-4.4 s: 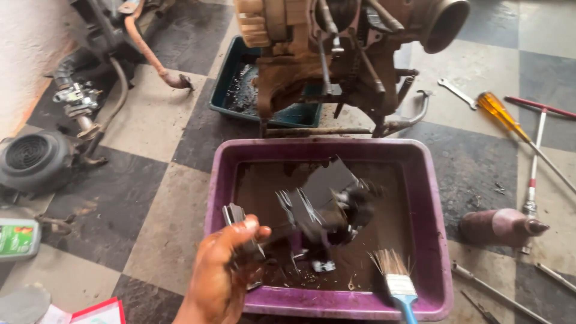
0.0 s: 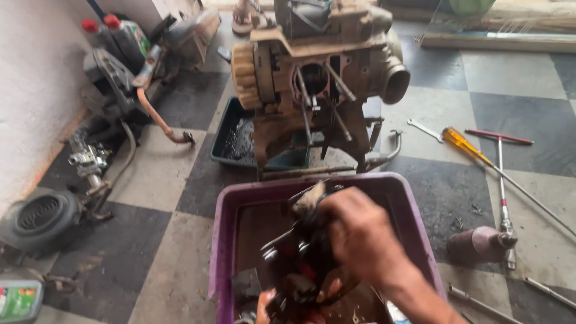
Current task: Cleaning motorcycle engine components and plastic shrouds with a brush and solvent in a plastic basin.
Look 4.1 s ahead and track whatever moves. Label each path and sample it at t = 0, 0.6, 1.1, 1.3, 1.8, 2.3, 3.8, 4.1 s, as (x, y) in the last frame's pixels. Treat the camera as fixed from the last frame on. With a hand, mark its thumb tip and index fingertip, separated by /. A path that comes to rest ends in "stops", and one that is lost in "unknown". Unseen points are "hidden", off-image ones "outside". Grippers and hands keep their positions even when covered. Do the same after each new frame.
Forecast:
black plastic engine shroud: (301, 257) (305, 231) (306, 239) (293, 230) (276, 222) (273, 222) (260, 223) (262, 221)
dirty blue-grey rag: (312, 203) (323, 200) (283, 247) (328, 234) (293, 289) (309, 245) (319, 290) (283, 283)
left hand: (282, 289)/(315, 280) (270, 267)/(299, 254) (265, 270)/(298, 259) (261, 266)/(288, 259) (248, 262)/(285, 254) (246, 266)/(269, 249) (228, 257)/(262, 242) (228, 260)/(271, 248)
right hand: (336, 218)/(327, 203) (329, 219)/(326, 206) (306, 271)/(293, 250) (352, 245)/(333, 238) (319, 307)/(303, 291) (318, 273)/(308, 249) (341, 311)/(313, 293) outside/(272, 306)

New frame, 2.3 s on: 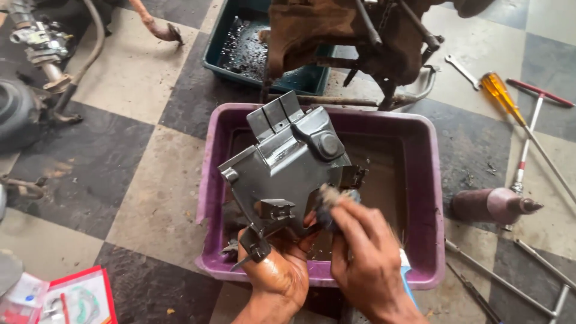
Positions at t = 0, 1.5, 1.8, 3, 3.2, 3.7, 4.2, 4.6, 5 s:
black plastic engine shroud: (288, 173) (279, 172) (282, 170) (248, 170) (266, 185) (281, 199) (339, 174) (345, 169) (337, 180)
dirty blue-grey rag: (333, 203) (343, 254) (301, 242) (417, 254) (466, 241) (345, 264) (330, 252) (321, 217) (322, 245)
left hand: (255, 218)/(280, 203) (240, 208)/(277, 194) (240, 212)/(288, 202) (179, 229)/(213, 201) (195, 231)/(229, 190) (204, 215)/(247, 193) (296, 211)/(317, 218) (286, 206)/(309, 220) (280, 207)/(302, 208)
right hand: (338, 235)/(334, 208) (365, 277)/(339, 257) (302, 287)/(290, 267) (452, 246)/(449, 222) (502, 233)/(493, 198) (342, 291)/(332, 254) (348, 260)/(340, 231) (340, 264)/(324, 208) (330, 268)/(335, 263)

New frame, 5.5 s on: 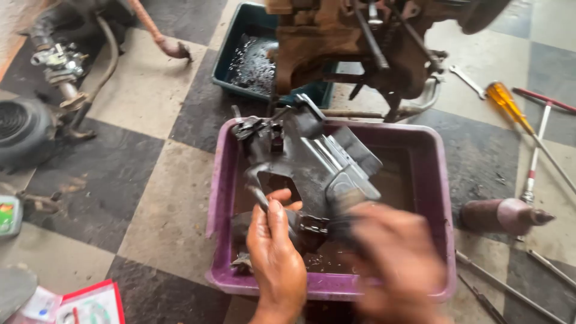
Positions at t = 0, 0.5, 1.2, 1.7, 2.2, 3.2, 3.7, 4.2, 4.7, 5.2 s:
black plastic engine shroud: (301, 167) (303, 169) (321, 202) (342, 206) (351, 213) (336, 226) (326, 218) (315, 206) (301, 200) (298, 195)
dirty blue-grey rag: (349, 218) (433, 201) (373, 182) (440, 181) (438, 177) (404, 209) (464, 225) (461, 206) (547, 195) (445, 216)
left hand: (271, 206)/(289, 196) (267, 216)/(283, 206) (280, 234)/(293, 236) (302, 232)/(308, 237) (310, 235)/(318, 241) (308, 263)/(309, 266) (280, 245)/(288, 246) (262, 221)/(279, 232) (234, 211)/(255, 209) (244, 212)/(259, 203)
right hand: (353, 248)/(362, 225) (435, 241)/(436, 214) (367, 202)/(376, 189) (439, 202)/(448, 182) (458, 197)/(459, 185) (391, 220)/(398, 193) (461, 230)/(471, 211) (470, 243)/(481, 206) (527, 213)/(519, 188) (455, 250)/(443, 210)

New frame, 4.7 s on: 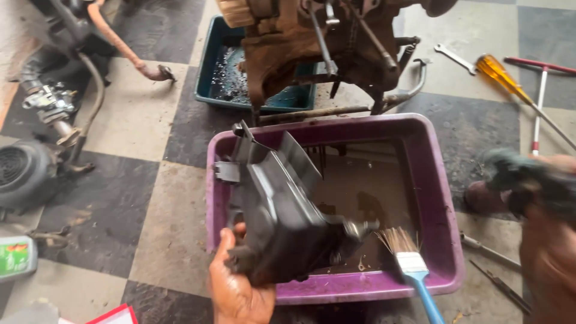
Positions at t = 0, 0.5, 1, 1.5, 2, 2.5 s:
black plastic engine shroud: (284, 212) (280, 207) (256, 205) (252, 213) (239, 205) (231, 243)
dirty blue-grey rag: (527, 180) (386, 228) (295, 265) (343, 169) (305, 256) (367, 262)
left hand: (217, 232)/(238, 227) (226, 231)/(241, 220) (208, 237)/(223, 217) (210, 242)/(229, 216) (197, 245)/(209, 225) (171, 287)/(156, 269)
right hand: (510, 200)/(496, 176) (402, 261)/(379, 223) (297, 305)/(288, 287) (356, 200)/(350, 165) (307, 284)/(297, 272) (385, 262)/(374, 253)

